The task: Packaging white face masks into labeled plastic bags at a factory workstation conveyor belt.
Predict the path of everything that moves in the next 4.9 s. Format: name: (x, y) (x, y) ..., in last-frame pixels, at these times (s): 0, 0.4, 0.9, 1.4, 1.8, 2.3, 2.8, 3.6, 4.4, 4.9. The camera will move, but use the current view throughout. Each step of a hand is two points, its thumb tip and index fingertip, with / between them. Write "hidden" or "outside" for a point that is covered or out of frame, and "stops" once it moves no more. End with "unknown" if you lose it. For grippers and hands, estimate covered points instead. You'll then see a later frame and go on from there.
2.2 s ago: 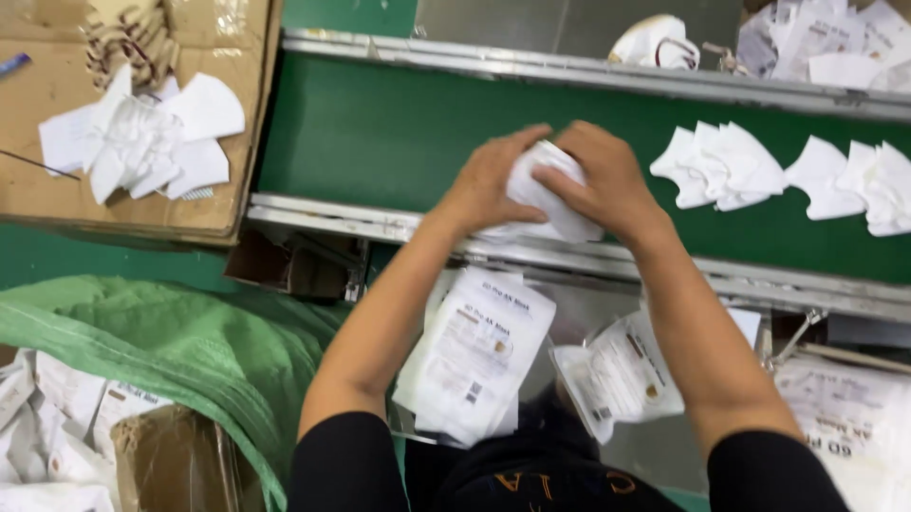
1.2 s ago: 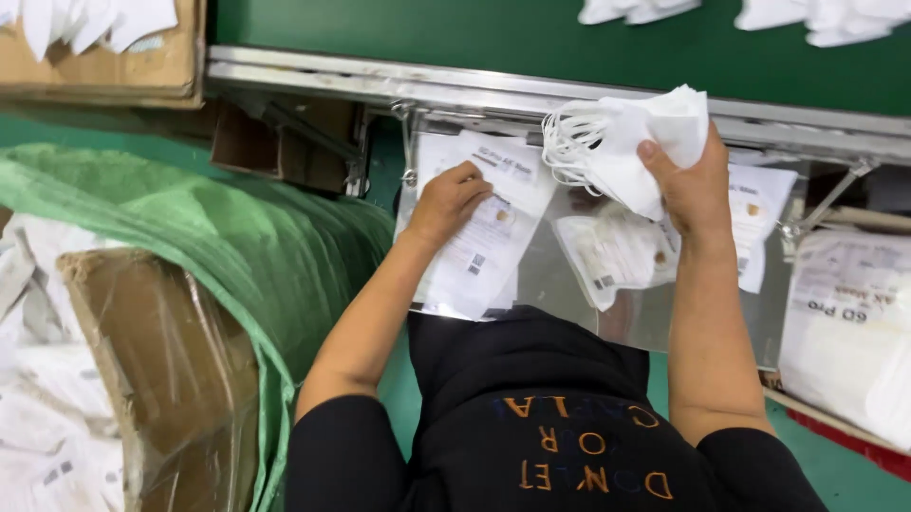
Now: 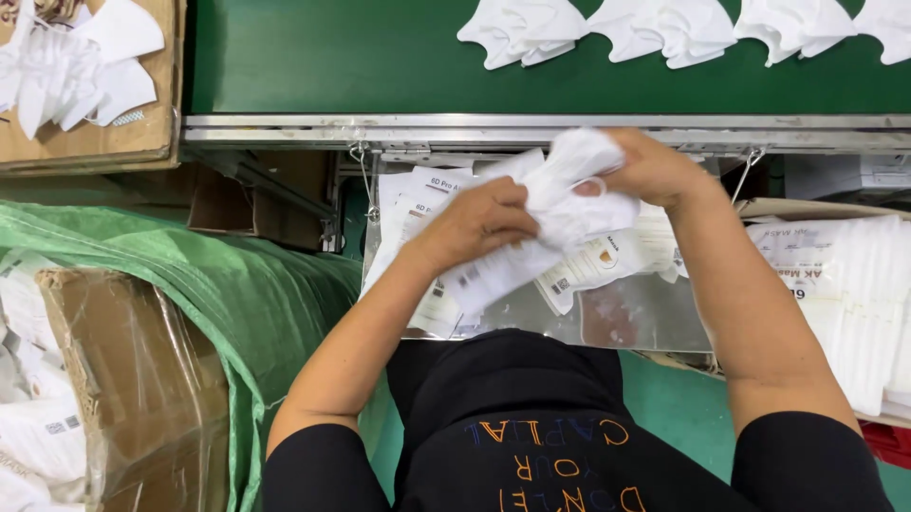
stack of white face masks: (581, 182) (564, 173) (553, 170) hidden hidden hidden hidden hidden hidden hidden
stack of white face masks: (524, 28) (524, 28) (524, 28) (524, 28) (524, 28) (524, 28) (524, 28) (432, 8) (430, 6) outside
labeled plastic mask bag: (505, 253) (518, 251) (525, 217) (538, 243) (529, 274) (527, 254) (598, 220) (594, 233) stops
left hand: (522, 243)/(531, 232) (538, 234)/(547, 222) (539, 210)/(502, 122) (535, 234)/(518, 197) (547, 229)/(535, 223) (519, 203)/(512, 201) (579, 203)/(553, 161) (435, 66)/(393, 59) (411, 64)/(418, 59) (518, 101)/(507, 27)
right hand: (581, 186)/(563, 149) (568, 205)/(540, 162) (573, 222)/(553, 190) (575, 241)/(558, 225) (575, 253)/(573, 245) (521, 220)/(529, 211) (765, 104)/(814, 80) (530, 83)/(563, 38) (511, 74)/(507, 43) (513, 84)/outside

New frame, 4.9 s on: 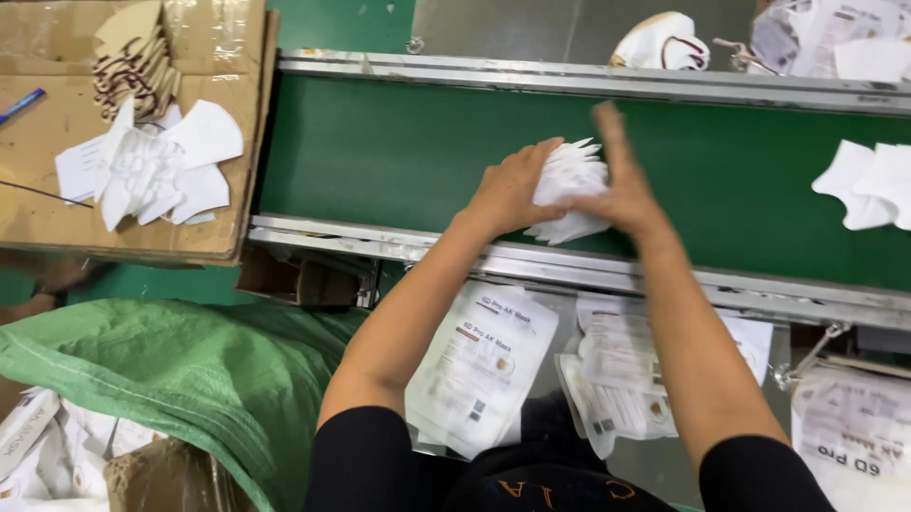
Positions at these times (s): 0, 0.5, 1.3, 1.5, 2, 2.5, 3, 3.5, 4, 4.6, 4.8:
stack of white face masks: (569, 192) (654, 174) (601, 209) (594, 215) (616, 241) (573, 330) (624, 357) (582, 317) (583, 335) (575, 367) hidden
labeled plastic mask bag: (481, 367) (481, 367) (481, 367) (481, 367) (494, 361) (513, 447) (494, 432) (507, 465) (531, 467) (541, 448) (557, 429)
left hand: (559, 214)/(556, 139) (532, 164)/(515, 132) (587, 238)/(598, 175) (579, 230)/(595, 182) (498, 335)/(493, 328) (545, 385)/(537, 353) (526, 369)/(531, 354) (566, 412)/(567, 402) (578, 416)/(576, 407) (572, 403)/(554, 356) (576, 407)/(562, 364)
right hand: (556, 208)/(605, 106) (622, 162)/(622, 144) (591, 243)/(610, 176) (572, 256)/(601, 190) (628, 249)/(631, 216) (564, 369)/(563, 318) (630, 389)/(643, 352) (593, 348)/(581, 308) (598, 380)/(586, 311) (589, 406)/(574, 377) (600, 399)/(582, 385)

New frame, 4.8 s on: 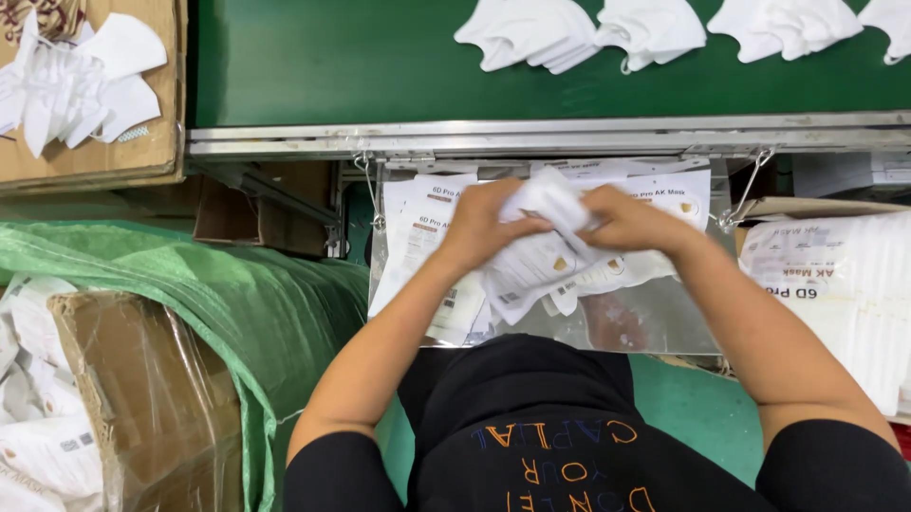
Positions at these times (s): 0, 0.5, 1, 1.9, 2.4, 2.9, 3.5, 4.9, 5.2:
stack of white face masks: (530, 31) (530, 31) (530, 31) (530, 31) (530, 31) (530, 31) (530, 31) outside outside
labeled plastic mask bag: (538, 249) (559, 236) (547, 262) (733, 228) (565, 268) (551, 276) (648, 180) hidden (705, 189)
left hand: (554, 236)/(538, 206) (538, 207)/(532, 199) (528, 214)/(523, 211) (700, 210)/(692, 194) (546, 232)/(545, 222) (523, 239)/(514, 242) (599, 149)/(576, 133) (418, 63)/(402, 56) (505, 54)/(487, 22)
right hand: (580, 250)/(562, 244) (577, 214)/(564, 198) (559, 277)/(554, 265) (748, 230)/(766, 214) (579, 269)/(577, 245) (533, 260)/(538, 250) (792, 99)/(820, 93) (525, 61)/(521, 27) (507, 120)/(514, 45)

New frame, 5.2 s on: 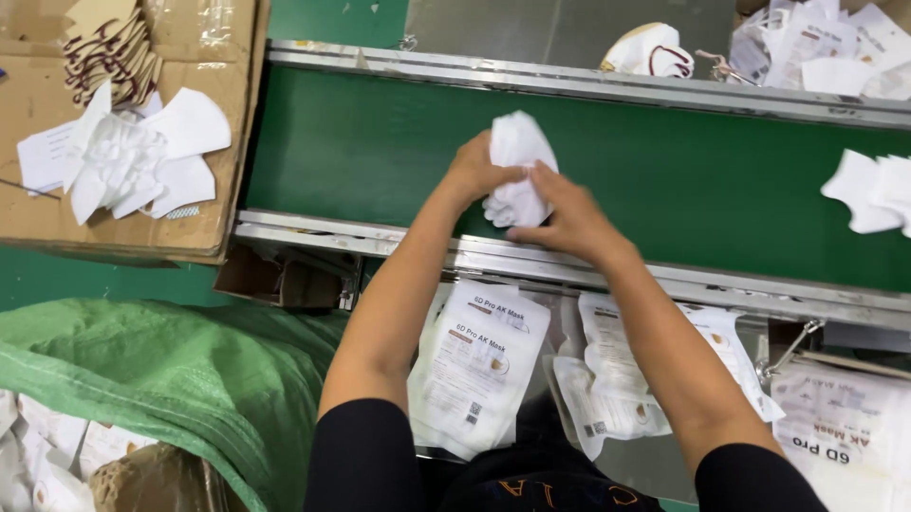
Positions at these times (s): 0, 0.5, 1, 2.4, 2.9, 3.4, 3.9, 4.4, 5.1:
stack of white face masks: (520, 171) (667, 169) (700, 128) (718, 163) (710, 405) outside outside hidden hidden
labeled plastic mask bag: (477, 373) (477, 373) (477, 373) (477, 373) (476, 376) (549, 388) (560, 435) (517, 467) (519, 428)
left hand: (522, 173)/(509, 138) (565, 227)/(568, 155) (501, 184)/(475, 150) (578, 225)/(606, 158) (483, 323)/(482, 308) (548, 367)/(565, 346) (552, 401)/(543, 385) (542, 391)/(562, 368) (564, 383)/(569, 378)
right hand: (516, 240)/(533, 170) (551, 234)/(582, 146) (654, 147)/(659, 137) (565, 219)/(596, 171) (630, 244)/(618, 206) (569, 328)/(569, 287) (561, 347)/(569, 294) (630, 357)/(613, 306) (587, 354)/(578, 293)

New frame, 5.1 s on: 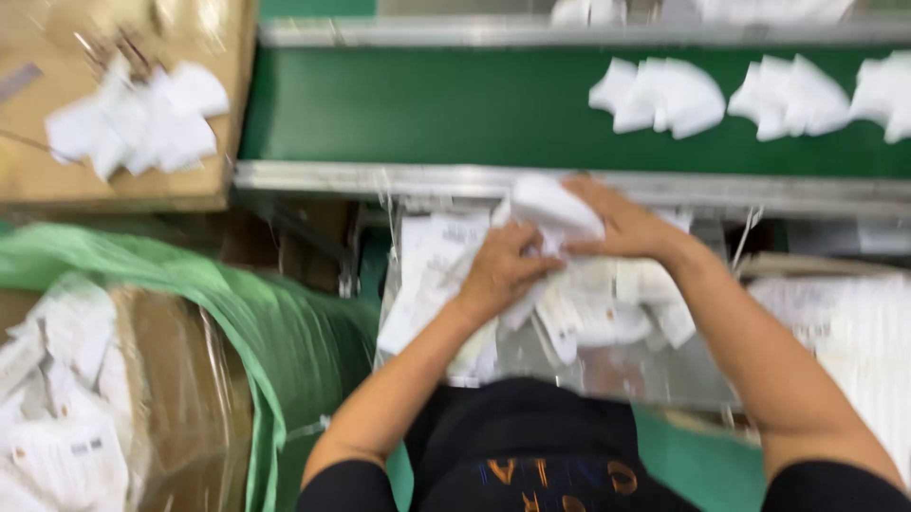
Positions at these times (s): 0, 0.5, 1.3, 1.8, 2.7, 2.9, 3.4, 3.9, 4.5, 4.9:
stack of white face masks: (555, 213) (558, 235) hidden hidden hidden hidden hidden hidden hidden hidden
stack of white face masks: (658, 97) (658, 97) (658, 97) (658, 97) (658, 97) (658, 97) (658, 97) (658, 97) (658, 97) (527, 59)
labeled plastic mask bag: (676, 244) (676, 244) (676, 244) (676, 244) (699, 250) (727, 243) hidden hidden hidden hidden
labeled plastic mask bag: (505, 277) (538, 272) (545, 284) (526, 294) (605, 253) (627, 252) (513, 72) hidden hidden hidden
labeled plastic mask bag: (591, 316) (591, 316) (591, 316) (592, 321) (595, 328) (602, 338) hidden hidden hidden hidden
labeled plastic mask bag: (669, 316) (669, 316) (669, 316) (669, 316) (685, 311) (706, 320) hidden hidden hidden hidden
left hand: (552, 271)/(555, 262) (554, 261)/(544, 221) (540, 245)/(537, 238) (525, 250)/(520, 246) (585, 253)/(575, 254) (594, 255)/(589, 247) (630, 164)/(607, 126) (277, 225)/(246, 197) (420, 95)/(386, 105) (499, 107)/(468, 123)
right hand: (574, 251)/(560, 195) (587, 267)/(573, 250) (572, 252)/(563, 224) (566, 309)/(558, 304) (690, 286)/(692, 276) (730, 290)/(736, 271) (534, 136)/(551, 66) (673, 168)/(680, 153) (701, 141)/(734, 105) (578, 141)/(603, 88)

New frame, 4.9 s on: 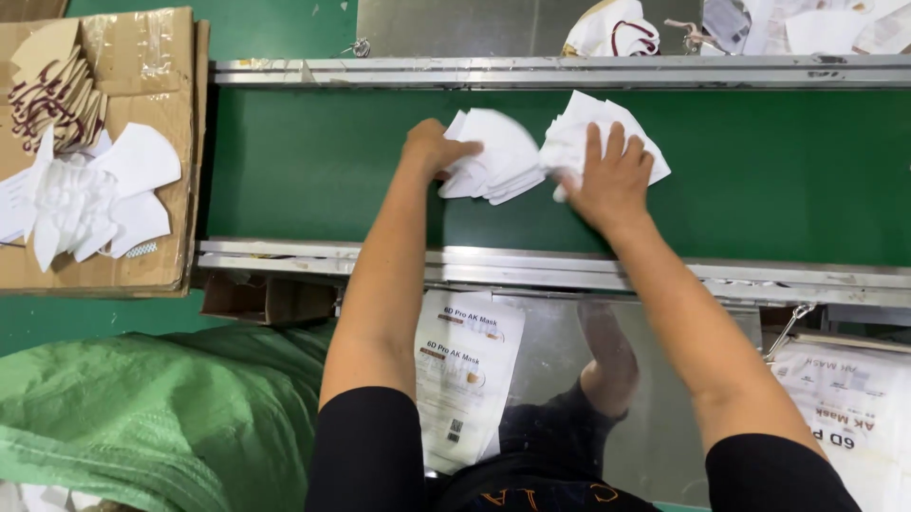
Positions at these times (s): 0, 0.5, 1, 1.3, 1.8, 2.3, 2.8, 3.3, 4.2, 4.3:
stack of white face masks: (491, 156) (568, 190) (622, 214) (597, 208) (701, 237) (616, 489) (572, 449) (548, 461) (598, 438) (623, 461)
labeled plastic mask bag: (458, 381) (458, 381) (458, 381) (458, 381) (458, 381) (458, 381) (458, 381) (458, 381) (534, 441) (545, 432)
left hand: (479, 139)/(447, 151) (544, 190)/(534, 148) (576, 227)/(582, 157) (566, 224)/(570, 151) (503, 215)/(484, 180) (575, 396)/(580, 304) (569, 420)/(585, 363) (550, 413)/(570, 369) (543, 401)/(556, 383) (542, 401)/(540, 373)
right hand: (569, 180)/(595, 123) (569, 234)/(606, 143) (580, 230)/(613, 132) (552, 223)/(588, 143) (650, 189)/(667, 189) (580, 349)/(596, 322) (556, 405)/(589, 345) (544, 417)/(568, 367) (572, 375)/(572, 333) (576, 384)/(574, 332)

